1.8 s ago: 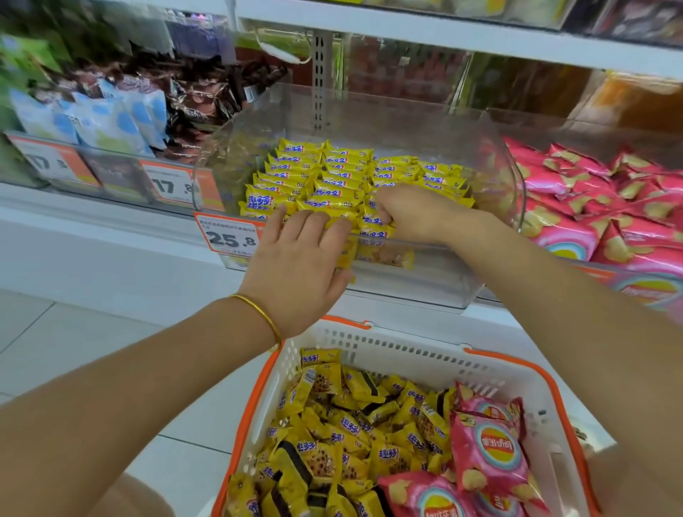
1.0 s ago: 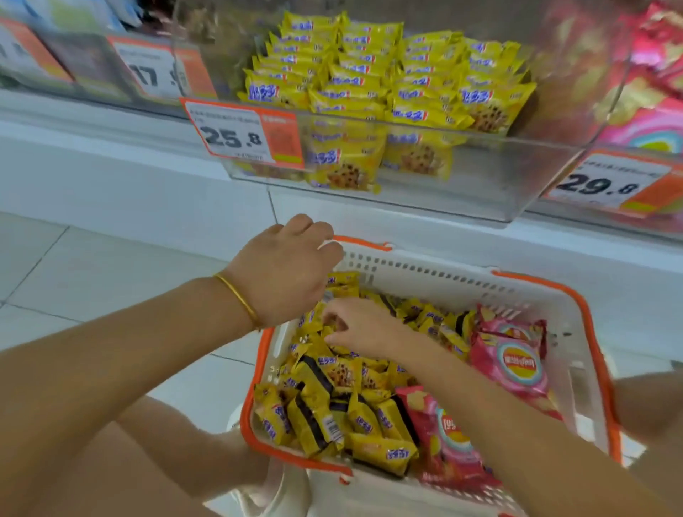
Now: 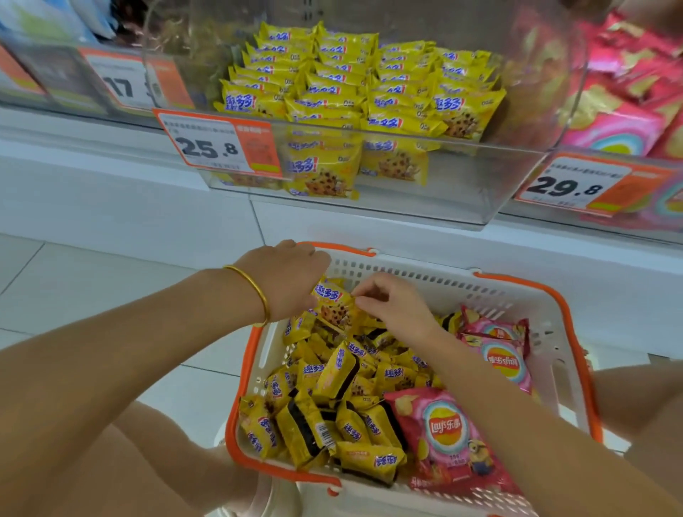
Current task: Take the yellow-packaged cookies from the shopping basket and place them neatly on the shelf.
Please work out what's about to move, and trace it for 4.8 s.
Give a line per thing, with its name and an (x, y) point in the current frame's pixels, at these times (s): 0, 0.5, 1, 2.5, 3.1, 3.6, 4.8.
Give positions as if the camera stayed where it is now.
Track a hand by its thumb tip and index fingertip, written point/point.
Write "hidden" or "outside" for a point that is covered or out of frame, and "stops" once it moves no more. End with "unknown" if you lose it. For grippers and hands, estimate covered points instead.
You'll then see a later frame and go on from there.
yellow cookie packet: (335, 305) (441, 146) (408, 144) (404, 164) (404, 164) (404, 164) hidden
yellow cookie packet: hidden hidden hidden (375, 306) (432, 260) (440, 90) (413, 161)
left hand: (322, 294)/(327, 261) (446, 120)/(414, 82) (360, 110)/(363, 133) (357, 276)/(357, 257) (426, 257)/(442, 225) (403, 49)/(404, 58) (407, 103)/(369, 136)
right hand: (356, 298)/(352, 297) (434, 125)/(441, 105) (404, 137)/(399, 115) (383, 287)/(376, 291) (429, 267)/(424, 222) (441, 113)/(454, 75) (408, 139)/(424, 146)

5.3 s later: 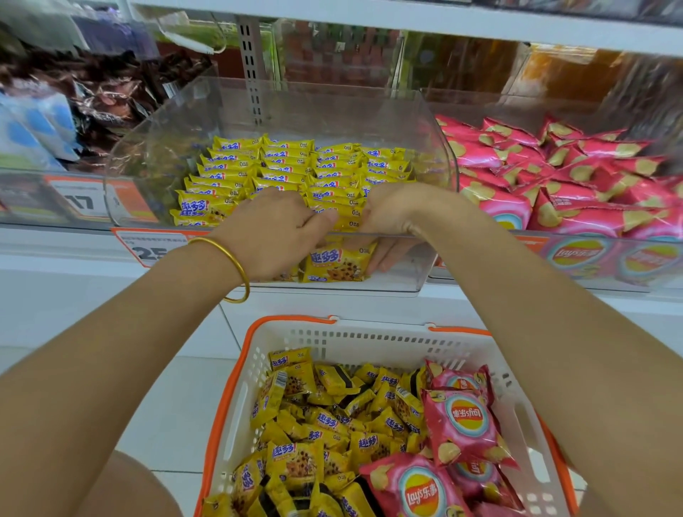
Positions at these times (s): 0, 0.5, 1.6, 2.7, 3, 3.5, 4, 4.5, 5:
yellow cookie packet: hidden hidden (374, 362) (388, 206) (383, 216) (391, 216) (391, 216) (391, 216) hidden
yellow cookie packet: hidden hidden hidden hidden hidden hidden (410, 406) (387, 350) (412, 224)
left hand: (340, 203)/(310, 249) (341, 219)/(328, 245) (375, 359)/(364, 345) (363, 208)/(339, 235) (363, 205)/(343, 231) (349, 350)/(352, 344) (349, 357)/(345, 363) (384, 355)/(370, 334) (378, 217)/(373, 172)
right hand: (341, 251)/(358, 239) (391, 184)/(402, 185) (377, 351)/(387, 350) (393, 202)/(380, 183) (390, 198)/(369, 186) (383, 346)/(371, 340) (418, 416)/(417, 396) (394, 359)/(390, 344) (394, 221)/(416, 206)

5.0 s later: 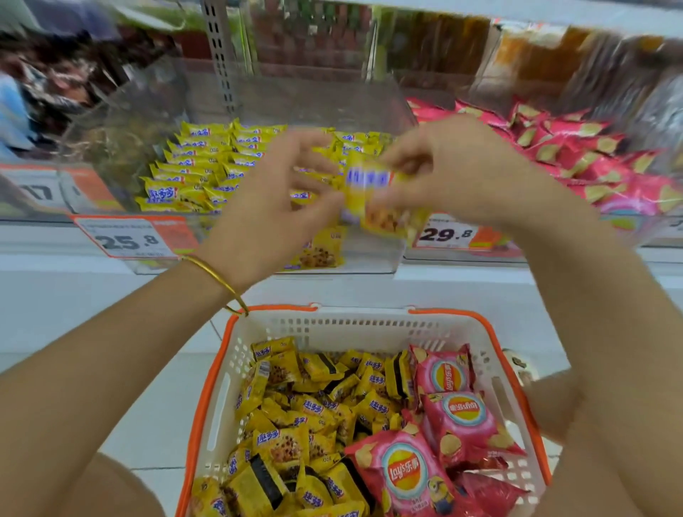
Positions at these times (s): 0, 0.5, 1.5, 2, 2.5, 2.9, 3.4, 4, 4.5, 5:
yellow cookie packet: (381, 200) (364, 197) (364, 205) (364, 205) (364, 205) hidden hidden hidden hidden hidden
yellow cookie packet: hidden hidden (314, 412) (321, 434) (348, 340) (380, 153) (377, 184) (365, 212) (367, 215) (368, 218)
left hand: (347, 195)/(341, 149) (330, 221)/(315, 222) (314, 337)/(308, 332) (311, 336)/(309, 335) (356, 333)/(356, 306) (328, 168)/(322, 135) (333, 219)/(313, 225) (336, 221)/(315, 226) (326, 223)/(317, 216) (312, 355)/(288, 356)
right hand: (364, 199)/(387, 184) (352, 199)/(356, 183) (327, 417)/(336, 416) (323, 433)/(336, 430) (364, 341)/(366, 328) (369, 139)/(391, 145) (357, 192)/(365, 157) (369, 179)/(353, 175) (348, 203)/(343, 181) (317, 503)/(336, 481)

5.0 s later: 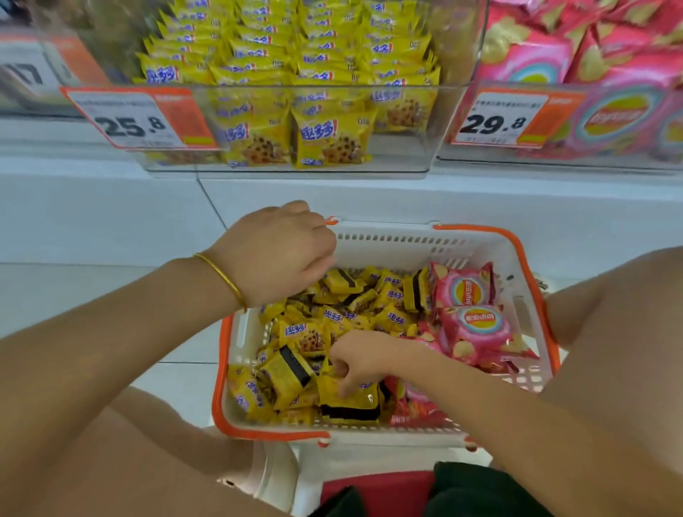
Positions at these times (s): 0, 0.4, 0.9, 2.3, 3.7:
yellow cookie packet: (348, 392) (367, 291) (383, 195) (402, 102) (407, 114)
left hand: (336, 253)/(310, 258) (378, 325)/(370, 264) (381, 190)/(359, 197) (347, 102)/(352, 82) (356, 238)/(346, 231)
right hand: (338, 391)/(356, 375) (358, 269)/(365, 270) (383, 191)/(374, 191) (411, 96)/(403, 76) (377, 227)/(357, 241)

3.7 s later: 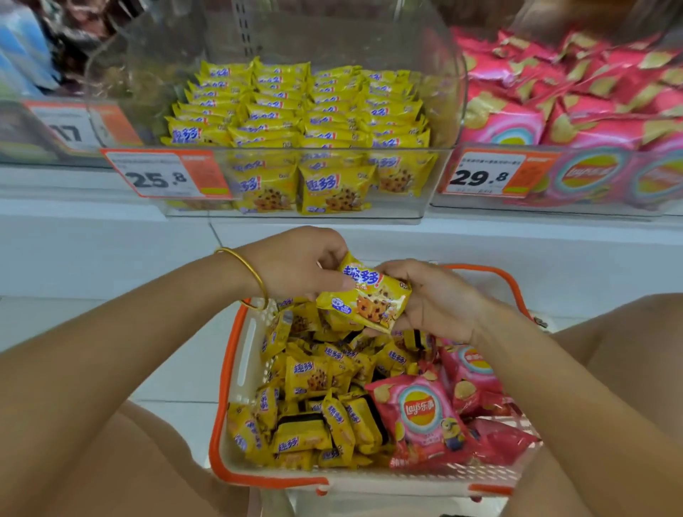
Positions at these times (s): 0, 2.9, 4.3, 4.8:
yellow cookie packet: (365, 294) (403, 182) (401, 191) (401, 191)
left hand: (356, 279)/(347, 273) (373, 164)/(379, 146) (265, 302)/(256, 304) (291, 305)/(289, 295)
right hand: (376, 269)/(357, 281) (405, 148)/(387, 146) (315, 301)/(294, 307) (321, 397)/(319, 396)

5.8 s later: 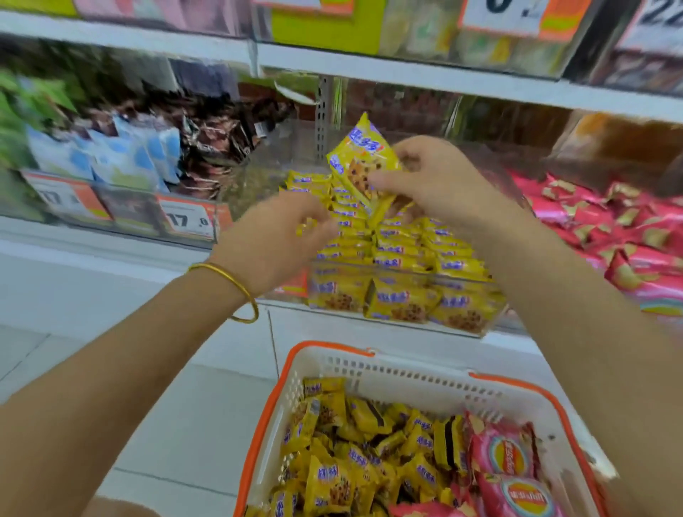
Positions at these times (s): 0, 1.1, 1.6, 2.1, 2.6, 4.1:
yellow cookie packet: (364, 165) (310, 164) (310, 164) (310, 164) (310, 164) hidden
yellow cookie packet: (332, 484) (332, 484) (332, 484) (330, 479) (389, 327) (300, 175)
left hand: (342, 219)/(330, 222) (337, 264)/(340, 266) (325, 394)/(328, 382) (338, 402)/(338, 387) (403, 296)/(350, 297) (330, 305)/(328, 301)
right hand: (365, 178)/(374, 175) (334, 158)/(333, 137) (351, 401)/(344, 394) (331, 490)/(341, 461) (394, 357)/(387, 321) (348, 326)/(353, 324)

